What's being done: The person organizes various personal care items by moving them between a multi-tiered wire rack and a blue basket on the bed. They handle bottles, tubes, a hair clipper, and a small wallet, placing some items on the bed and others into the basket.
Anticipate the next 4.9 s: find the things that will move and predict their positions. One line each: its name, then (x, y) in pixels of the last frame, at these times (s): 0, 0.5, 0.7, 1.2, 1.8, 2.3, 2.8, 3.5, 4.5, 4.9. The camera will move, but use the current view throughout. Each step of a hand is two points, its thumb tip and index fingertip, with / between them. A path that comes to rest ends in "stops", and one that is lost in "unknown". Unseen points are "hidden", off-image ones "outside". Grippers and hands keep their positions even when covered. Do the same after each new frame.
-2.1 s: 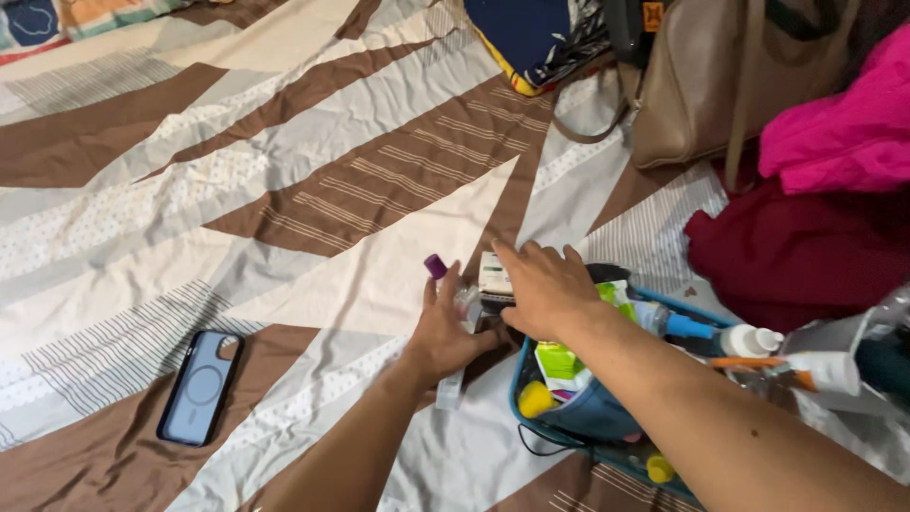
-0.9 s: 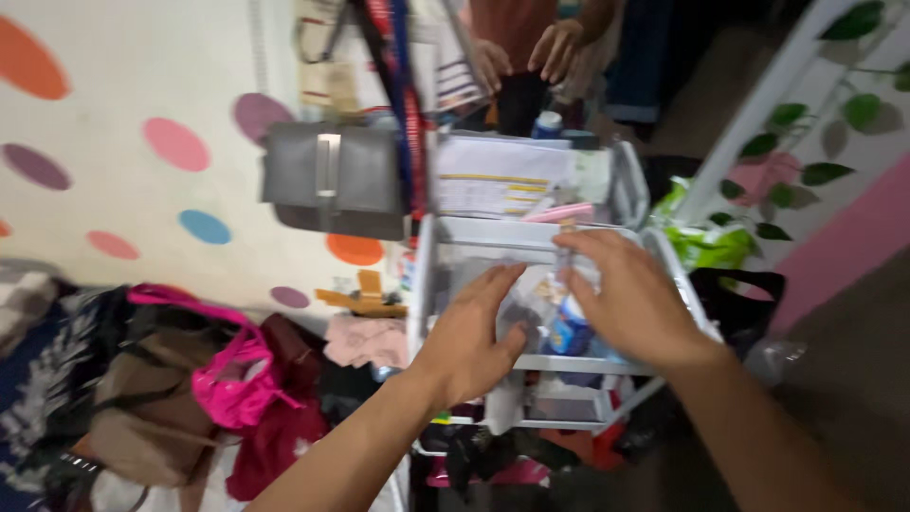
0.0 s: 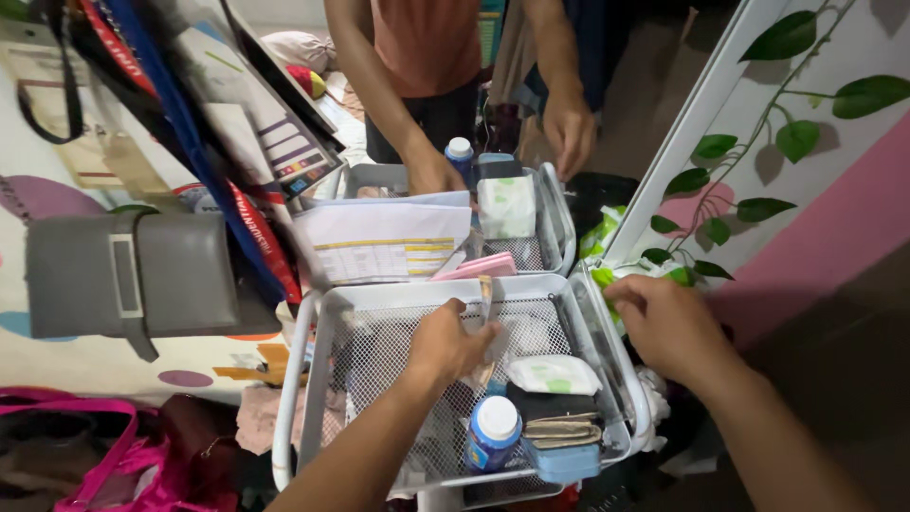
blue bottle with white cap: (492, 437) (492, 437) (492, 437) (492, 437) (510, 408) (459, 385) (450, 381) (435, 374) (415, 412) (377, 394)
blue pig wallet bunched with black wallet and tissue pack: (562, 441) (562, 441) (562, 441) (562, 441) (561, 417) (555, 405) (541, 356) (532, 355) (493, 356) (438, 319)
long flat card packet: (485, 310) (457, 295) (460, 300) (505, 355) (504, 364) (456, 308) (464, 310) (441, 280) (448, 296) (375, 281)
left hand: (491, 331)/(459, 310) (452, 316)/(445, 301) (456, 327)/(450, 309) (490, 395)/(520, 354) (523, 448)/(529, 364) (488, 366)/(476, 348) (496, 380)/(480, 353) (496, 354)/(475, 290) (480, 376)/(488, 321) (423, 340)/(423, 291)
right hand: (616, 304)/(608, 295) (514, 314)/(496, 308) (519, 328)/(480, 311) (527, 404)/(510, 381) (575, 480)/(527, 355) (576, 442)/(529, 368) (548, 391)/(535, 327) (554, 372)/(515, 313) (491, 362)/(490, 257) (523, 344)/(521, 319)

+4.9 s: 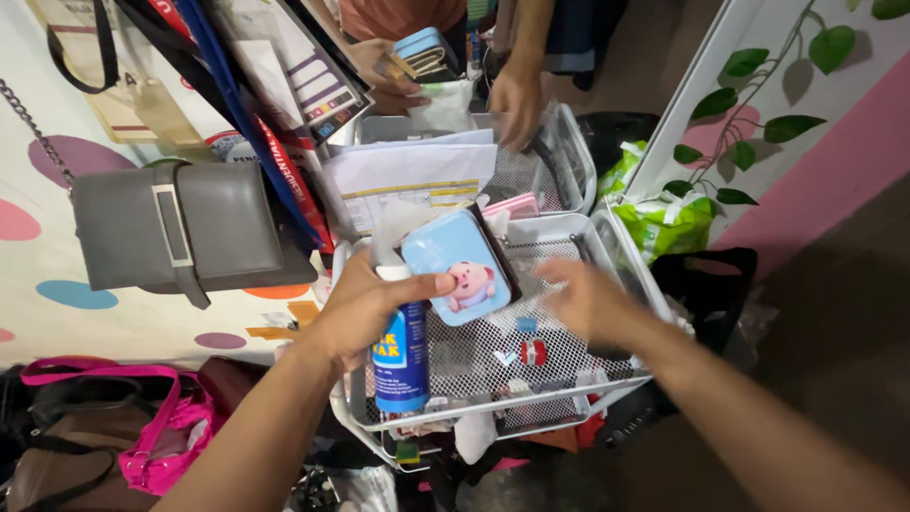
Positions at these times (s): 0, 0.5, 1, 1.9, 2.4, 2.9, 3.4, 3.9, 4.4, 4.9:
blue bottle with white cap: (398, 346) (381, 343) (375, 351) (364, 362) (360, 355) (362, 349) (353, 356) (360, 354) (358, 354) (350, 355)
blue pig wallet bunched with black wallet and tissue pack: (458, 266) (432, 256) (427, 267) (417, 276) (408, 267) (408, 260) (398, 263) (407, 264) (404, 264) (395, 264)
long flat card packet: (394, 230) (366, 227) (360, 237) (350, 244) (340, 240) (339, 234) (327, 235) (337, 235) (335, 235) (326, 235)
small jar with red lid: (533, 351) (538, 345) (532, 350) (459, 382) (464, 375) (464, 374) (513, 307) (454, 357) (407, 382) (534, 284)
left hand: (446, 286)/(440, 240) (421, 278)/(413, 240) (416, 286)/(411, 248) (403, 293)/(403, 261) (397, 282)/(398, 257) (395, 281)/(400, 259) (386, 281)/(389, 256) (394, 283)/(396, 257) (393, 280)/(393, 254) (383, 281)/(382, 255)
right hand: (537, 289)/(534, 265) (546, 366)/(540, 348) (534, 369)/(531, 353) (457, 411)/(449, 400) (456, 398)/(454, 373) (457, 399)/(450, 364) (494, 322)/(486, 329) (453, 377)/(465, 361) (401, 406)/(411, 388) (536, 290)/(534, 283)

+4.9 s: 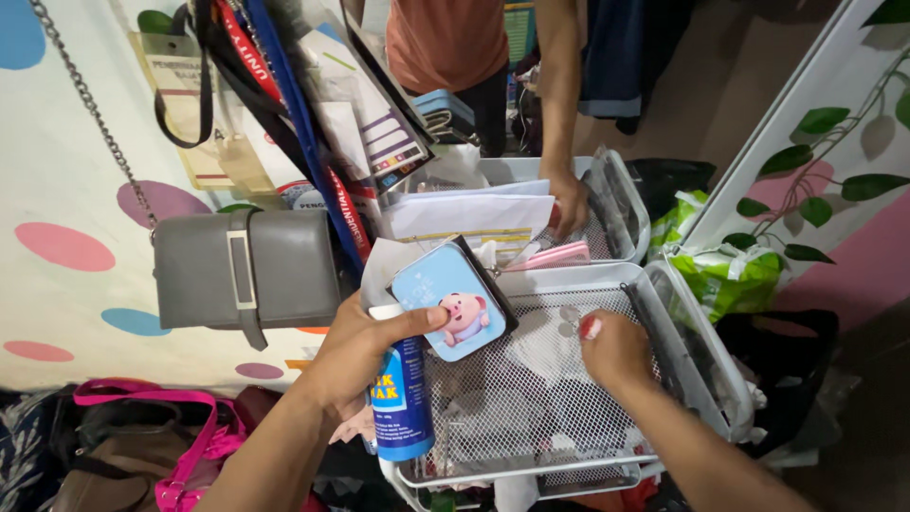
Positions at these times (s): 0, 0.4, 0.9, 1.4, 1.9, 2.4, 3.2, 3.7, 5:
blue bottle with white cap: (398, 390) (400, 388) (396, 393) (387, 391) (390, 387) (368, 421) (315, 469) (309, 489) outside
blue pig wallet bunched with black wallet and tissue pack: (449, 300) (449, 299) (445, 304) (433, 299) (435, 292) (411, 317) (360, 352) (353, 366) outside
long flat card packet: (384, 267) (384, 266) (378, 271) (362, 269) (363, 273) (324, 311) (255, 354) (232, 380) outside
small jar with red lid: (589, 329) (572, 328) (505, 360) (438, 391) (438, 391) (438, 391) (475, 352) (478, 344) outside
left hand: (438, 318)/(435, 289) (440, 318)/(437, 290) (432, 318)/(430, 289) (421, 316)/(422, 288) (425, 320)/(423, 296) (398, 341)/(398, 314) (347, 377)/(354, 344) (340, 395)/(351, 357) outside
right hand: (582, 330)/(581, 323) (559, 339)/(579, 332) (589, 321)/(595, 325) (568, 319)/(577, 316) (537, 320)/(530, 326) (493, 351)/(487, 358) (481, 352)/(493, 346) (483, 352)/(490, 343) outside

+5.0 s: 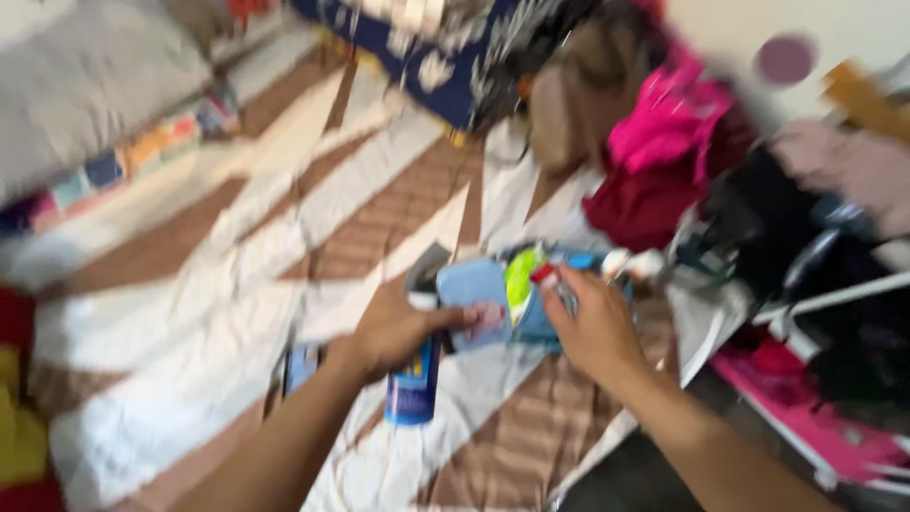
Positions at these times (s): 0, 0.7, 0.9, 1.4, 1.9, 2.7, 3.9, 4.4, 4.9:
blue bottle with white cap: (414, 373) (429, 424) (423, 417) (423, 417) (411, 408) (391, 393) stops
blue pig wallet bunched with black wallet and tissue pack: (473, 302) (456, 385) (449, 379) (447, 371) (436, 358) stops
long flat card packet: (428, 267) (427, 338) (426, 350) (415, 339) (373, 378) stops
small jar with red lid: (545, 274) (491, 355) (488, 357) (486, 362) (477, 365) (464, 370) stops
blue booklet: (547, 316) (547, 316) (547, 316) (547, 316) (547, 316) (547, 316) (547, 316) (547, 316) (532, 288)
left hand: (472, 324)/(460, 286) (448, 390)/(441, 370) (446, 384)/(443, 371) (426, 357)/(397, 345) (433, 369)/(410, 335) (442, 327)/(435, 296) (503, 347)/(498, 331) (521, 358)/(516, 334) (517, 298)/(512, 295)
right hand: (547, 292)/(549, 270) (482, 371)/(482, 358) (481, 377)/(481, 364) (478, 379)/(477, 357) (441, 403)/(436, 377) (460, 458)/(452, 431) (537, 356)/(551, 342) (522, 341)/(513, 340) (563, 304)/(560, 288)

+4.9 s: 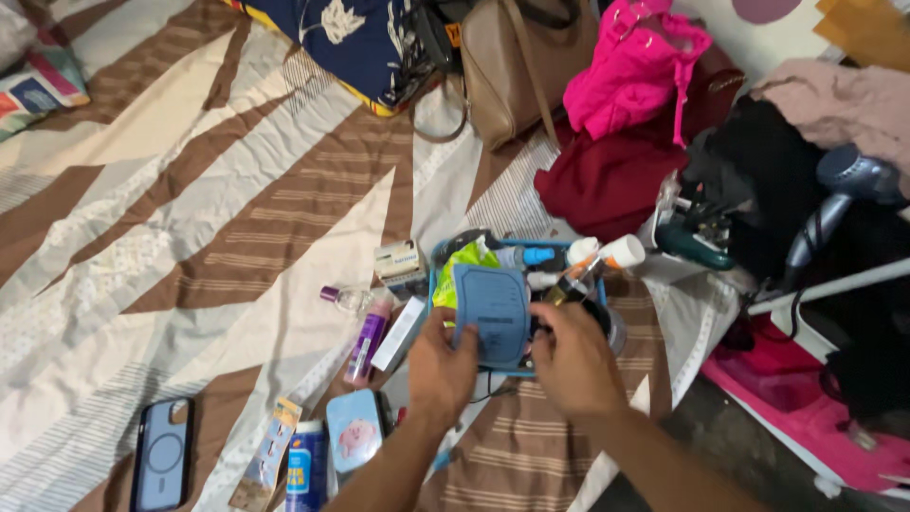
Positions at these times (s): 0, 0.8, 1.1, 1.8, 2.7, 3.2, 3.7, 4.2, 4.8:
blue plastic basket of toiletries: (520, 306) (520, 306) (520, 306) (519, 308) (531, 303) (740, 290) hidden hidden hidden
blue booklet: (492, 313) (449, 426) (449, 426) (449, 426) (449, 426) (449, 426) (449, 426) hidden hidden
left hand: (470, 329)/(462, 325) (484, 319)/(450, 258) (446, 302)/(439, 284) (434, 314)/(429, 308) (444, 322)/(437, 325) (512, 291)/(505, 259) unknown
right hand: (541, 336)/(534, 311) (572, 320)/(592, 274) (617, 299)/(598, 294) (616, 298)/(606, 305) (614, 342)/(603, 339) (870, 389)/(822, 364) unknown

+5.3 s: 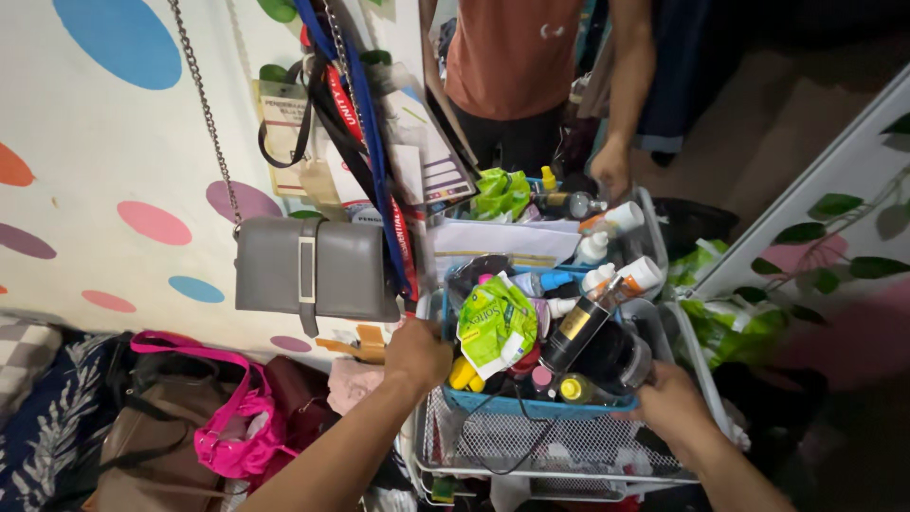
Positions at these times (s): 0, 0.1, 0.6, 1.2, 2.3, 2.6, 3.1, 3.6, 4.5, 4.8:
green plastic wipes packet: (496, 324) (496, 324) (493, 314) (611, 431) (549, 447) stops
round black jar: (619, 357) (619, 357) (600, 343) (663, 393) (623, 445) stops
dark bottle with gold label: (577, 329) (577, 329) (577, 329) (577, 329) (581, 361) (578, 360) (660, 354) (632, 356) hidden hidden
white bottle with pink cap: hidden hidden hidden (478, 321) (478, 321) (482, 330) (478, 303) (503, 461) (477, 441) (477, 441)
spray bottle with blue cap: (537, 283) (537, 283) (537, 283) (537, 283) (537, 283) (537, 283) (537, 283) (537, 283) (519, 298) (511, 294)
left hand: (446, 346)/(444, 343) (441, 343)/(439, 340) (509, 358)/(483, 270) (571, 474)/(616, 421) (508, 371)/(523, 358) (498, 338)/(465, 310) (485, 323)/(462, 290) (480, 460)/(499, 443) (505, 346)/(521, 278) (508, 335)/(522, 280)
right hand: (625, 375)/(610, 370) (624, 377)/(606, 360) (630, 329)/(630, 320) (679, 382)/(677, 364) (617, 350)/(617, 334) (600, 388)/(582, 346) (680, 377)/(705, 361) (631, 407)/(650, 395) (527, 339)/(536, 314) (557, 326)/(544, 298)

